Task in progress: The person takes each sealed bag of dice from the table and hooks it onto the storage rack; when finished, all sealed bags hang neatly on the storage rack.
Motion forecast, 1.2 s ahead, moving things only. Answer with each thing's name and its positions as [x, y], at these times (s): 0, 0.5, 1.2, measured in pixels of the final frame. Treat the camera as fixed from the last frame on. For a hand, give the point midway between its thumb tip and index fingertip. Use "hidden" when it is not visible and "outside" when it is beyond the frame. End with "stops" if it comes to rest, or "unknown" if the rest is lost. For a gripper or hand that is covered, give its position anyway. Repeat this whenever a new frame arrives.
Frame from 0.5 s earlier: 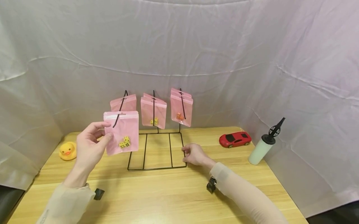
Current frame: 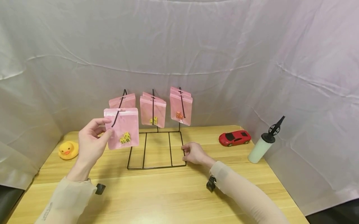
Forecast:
pink sealed bag of yellow dice: [122, 128] [124, 122] [122, 118]
left hand: [113, 126] [116, 120] [114, 115]

